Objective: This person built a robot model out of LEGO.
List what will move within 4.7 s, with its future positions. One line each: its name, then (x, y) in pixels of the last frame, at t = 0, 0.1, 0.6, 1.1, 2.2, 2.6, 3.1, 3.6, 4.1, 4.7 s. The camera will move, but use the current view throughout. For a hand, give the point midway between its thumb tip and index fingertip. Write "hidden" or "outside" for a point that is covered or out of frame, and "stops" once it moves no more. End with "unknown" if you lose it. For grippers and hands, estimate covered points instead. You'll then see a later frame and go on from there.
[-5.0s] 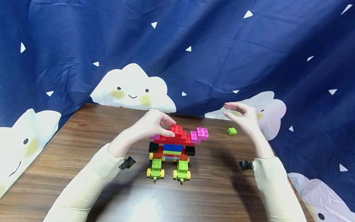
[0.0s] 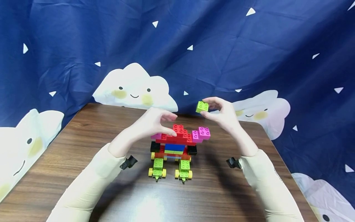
small lime green square brick: (202, 107) (197, 107) (183, 113) (180, 118) (180, 124) stops
left hand: (181, 125) (181, 122) (181, 113) (182, 119) (181, 125) stops
right hand: (206, 107) (201, 107) (187, 113) (184, 119) (185, 126) stops

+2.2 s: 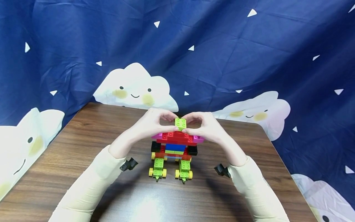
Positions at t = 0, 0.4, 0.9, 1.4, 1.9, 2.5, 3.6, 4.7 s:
left hand: (182, 125) (181, 126) (182, 127) (181, 127) (181, 128) (181, 127) (153, 103) (151, 121)
right hand: (186, 126) (186, 127) (186, 128) (185, 129) (185, 129) (186, 128) (198, 127) (197, 129)

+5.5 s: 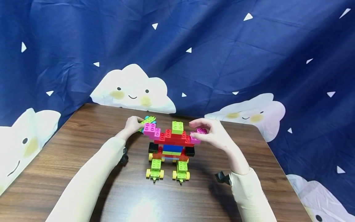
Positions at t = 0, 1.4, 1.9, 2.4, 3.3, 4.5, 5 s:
lime green car base with blue wheels: (147, 123) (155, 97) (166, 110) (171, 123) (174, 128) (176, 124) (175, 124)
left hand: (149, 123) (157, 96) (169, 110) (173, 124) (175, 128) (181, 123) (180, 125)
right hand: (194, 130) (196, 123) (193, 120) (187, 123) (188, 127) stops

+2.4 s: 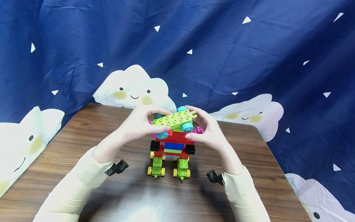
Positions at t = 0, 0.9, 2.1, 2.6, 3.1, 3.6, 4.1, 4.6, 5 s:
lime green car base with blue wheels: (173, 120) (176, 125) (177, 121) (177, 121) (178, 126) (182, 141) (181, 135) (181, 127) (183, 118)
left hand: (175, 121) (177, 125) (182, 121) (182, 122) (181, 127) (184, 140) (183, 134) (180, 122) (175, 109)
right hand: (188, 120) (189, 124) (189, 123) (188, 123) (190, 124) (182, 130) (184, 126) (190, 121) (196, 113)

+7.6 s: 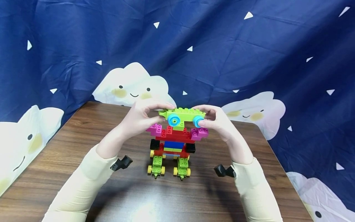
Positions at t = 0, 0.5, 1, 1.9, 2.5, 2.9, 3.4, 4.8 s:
right hand: (196, 116) (197, 115) (198, 115) (196, 118) (194, 120) stops

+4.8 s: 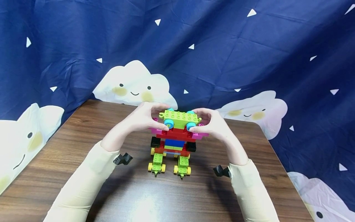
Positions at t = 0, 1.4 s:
right hand: (194, 122) (199, 114)

